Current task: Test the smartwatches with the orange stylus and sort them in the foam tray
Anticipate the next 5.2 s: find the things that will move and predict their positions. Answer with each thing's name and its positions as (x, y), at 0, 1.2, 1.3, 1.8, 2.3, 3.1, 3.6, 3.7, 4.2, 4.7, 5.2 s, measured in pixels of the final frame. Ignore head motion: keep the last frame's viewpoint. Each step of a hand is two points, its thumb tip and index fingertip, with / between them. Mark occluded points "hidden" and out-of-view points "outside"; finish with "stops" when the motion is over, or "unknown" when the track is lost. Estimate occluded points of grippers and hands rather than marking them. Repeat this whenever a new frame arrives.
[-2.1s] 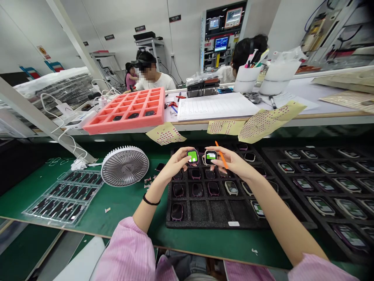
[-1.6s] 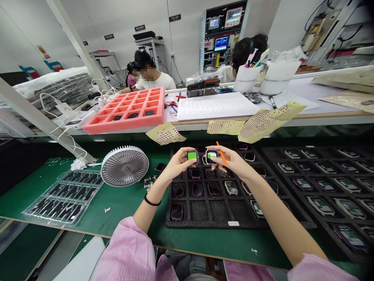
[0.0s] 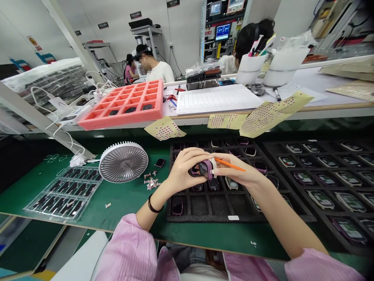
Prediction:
orange stylus: (230, 165) (261, 171) (261, 172) (264, 179) (262, 178) (235, 174) (248, 194) (253, 197) (229, 208) (299, 204) (295, 200)
purple smartwatch: (205, 169) (200, 163) (200, 163) (202, 165) (202, 165) (208, 174) (196, 174) (192, 174) (197, 205) stops
cream smartwatch: (213, 165) (208, 160) (208, 160) (209, 162) (209, 161) (214, 167) (219, 182) (221, 183) (213, 203) stops
left hand: (208, 174)/(215, 158) (202, 168)/(205, 151) (203, 169)/(205, 151) (204, 171)/(208, 152) (203, 171)/(209, 153) (215, 188)/(210, 159) (207, 187)/(194, 161) (203, 185)/(190, 161) (198, 212)/(199, 198) (257, 212)/(251, 199) (264, 212)/(261, 195)
right hand: (210, 172)/(198, 161) (252, 158)/(226, 171) (252, 159)/(225, 170) (251, 164)/(222, 175) (247, 163)/(221, 175) (207, 176)/(230, 177) (222, 189)/(242, 196) (225, 191)/(245, 198) (211, 205)/(226, 210) (292, 197)/(287, 202) (281, 190)/(276, 191)

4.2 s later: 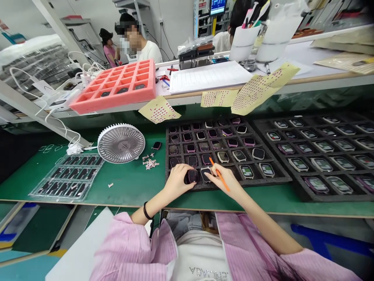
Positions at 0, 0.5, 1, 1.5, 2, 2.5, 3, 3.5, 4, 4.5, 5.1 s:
orange stylus: (219, 174) (278, 169) (275, 166) (289, 150) (228, 121) (219, 125) (217, 127) (217, 127) (217, 129) (224, 124) (215, 127)
cream smartwatch: (247, 172) (247, 172) (248, 169) (208, 136) (193, 130) (188, 129) (188, 133) (188, 131) (189, 131) (183, 131) (189, 129)
cream smartwatch: (267, 169) (267, 169) (266, 168) (270, 153) (215, 127) (204, 129) (202, 130) (202, 130) (202, 132) (207, 129) (202, 128)
left hand: (193, 183)/(193, 171) (243, 178)/(239, 168) (249, 178)/(247, 165) (204, 131)/(215, 136) (195, 134)/(195, 126) (194, 133)/(189, 124) (187, 126)/(192, 126) (192, 127)/(193, 127) (189, 126)/(193, 126) (186, 144)/(188, 123) (193, 131)/(193, 124)
right hand: (203, 173)/(217, 177) (273, 163)/(269, 169) (264, 159)/(260, 161) (268, 147)/(264, 149) (215, 123)/(212, 123) (204, 129)/(205, 127) (204, 130)/(202, 127) (204, 129)/(203, 127) (203, 130)/(202, 128) (209, 141)/(205, 126) (202, 135)/(201, 126)

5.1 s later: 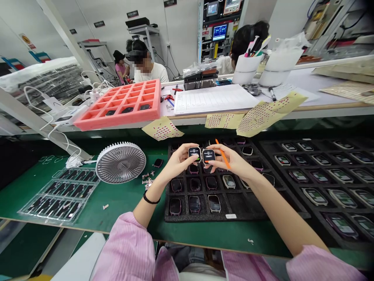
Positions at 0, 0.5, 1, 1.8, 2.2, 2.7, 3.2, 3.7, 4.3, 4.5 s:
cream smartwatch: (209, 155) (208, 157) (210, 158) (211, 157) (212, 158) (213, 156) (213, 157) (217, 161) (210, 156) (212, 156)
left hand: (198, 156)/(199, 147) (196, 153)/(198, 147) (195, 152)/(199, 149) (199, 155)/(200, 149) (196, 152)/(200, 151) (198, 156)/(199, 148) (201, 159)/(200, 151) (200, 155)/(198, 155) (195, 152)/(199, 147) (196, 153)/(199, 147)
right hand: (208, 162)/(207, 150) (209, 157)/(207, 151) (210, 153)/(208, 151) (209, 156)/(209, 151) (212, 151)/(210, 151) (211, 155)/(210, 150) (210, 161)/(210, 151) (208, 154)/(212, 153) (211, 161)/(207, 151) (209, 163)/(209, 150)

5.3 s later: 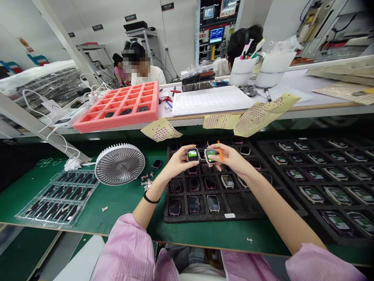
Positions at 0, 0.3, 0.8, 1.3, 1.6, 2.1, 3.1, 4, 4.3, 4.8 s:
orange stylus: (220, 152) (217, 154) (215, 159) (219, 162) (217, 165) (275, 172) (264, 171) (260, 173) (267, 170) (267, 169)
cream smartwatch: (192, 155) (198, 158) (199, 164) (202, 170) (204, 172) (199, 168) stops
cream smartwatch: (211, 155) (208, 158) (206, 163) (210, 168) (212, 170) (207, 165) stops
left hand: (199, 163)/(197, 147) (203, 167)/(202, 150) (207, 171)/(206, 156) (211, 176)/(211, 160) (212, 178)/(214, 162) (206, 175)/(206, 157) (210, 176)/(207, 157) stops
right hand: (208, 158)/(207, 150) (206, 156)/(203, 152) (204, 166)/(197, 153) (208, 173)/(197, 159) (205, 176)/(197, 160) (269, 167)/(236, 169) (244, 166)/(223, 171) (242, 168)/(220, 174) (253, 165)/(229, 171) (251, 164)/(228, 170)

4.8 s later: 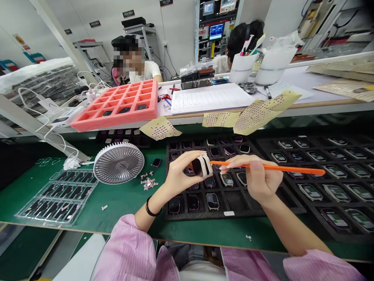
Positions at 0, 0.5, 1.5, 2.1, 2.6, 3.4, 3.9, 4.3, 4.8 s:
orange stylus: (266, 167) (266, 170) (259, 194) (245, 189) (214, 177) (203, 160) (209, 199) (205, 198) (203, 210)
cream smartwatch: (199, 166) (199, 167) (233, 186) (224, 184) (160, 164) hidden hidden hidden (157, 164)
cream smartwatch: (207, 164) (207, 164) (241, 191) (230, 187) (231, 196) (233, 210) stops
stack of purple smartwatches: hidden hidden hidden hidden hidden hidden (176, 143) (187, 142) (198, 145)
black foam tray: (224, 175) (224, 175) (224, 175) (224, 175) (224, 175) (224, 175) (222, 177) (222, 175) (223, 183)
left hand: (209, 175)/(208, 156) (208, 174)/(207, 157) (243, 201)/(236, 182) (234, 195)/(225, 192) (160, 164)/(160, 163) (172, 150)/(176, 146) (178, 148)/(181, 140) (186, 148)/(190, 142) (196, 151)/(203, 148)
right hand: (250, 162)/(227, 169) (249, 165)/(225, 170) (245, 186)/(253, 196) (231, 188)/(241, 196) (208, 179)/(201, 176) (199, 167)/(192, 165) (217, 204)/(203, 200) (211, 216)/(207, 214) (210, 229)/(205, 230)

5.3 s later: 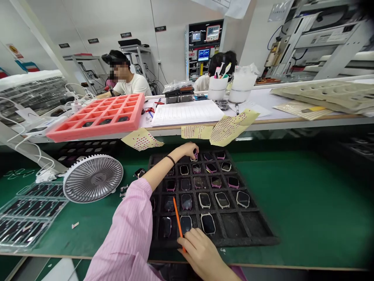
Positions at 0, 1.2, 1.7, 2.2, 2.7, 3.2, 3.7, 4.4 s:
stack of purple smartwatches: (195, 153) (154, 194) (159, 186) (159, 186) (161, 185) (159, 189) (163, 187) (164, 186)
black foam tray: (202, 194) (192, 199) stops
left hand: (194, 159)/(197, 156) (155, 201)/(154, 181) (134, 198)/(133, 199) (148, 185)/(150, 181) (149, 188)/(150, 187) (150, 187)/(153, 186) (157, 196)/(165, 186) (162, 197)/(162, 179)
right hand: (181, 244)/(178, 244) (152, 192)/(150, 187) (160, 180)/(154, 184) (161, 181)/(153, 179) (163, 181)/(157, 175) (159, 189)/(156, 176) (165, 180)/(158, 174) (164, 180)/(156, 176)

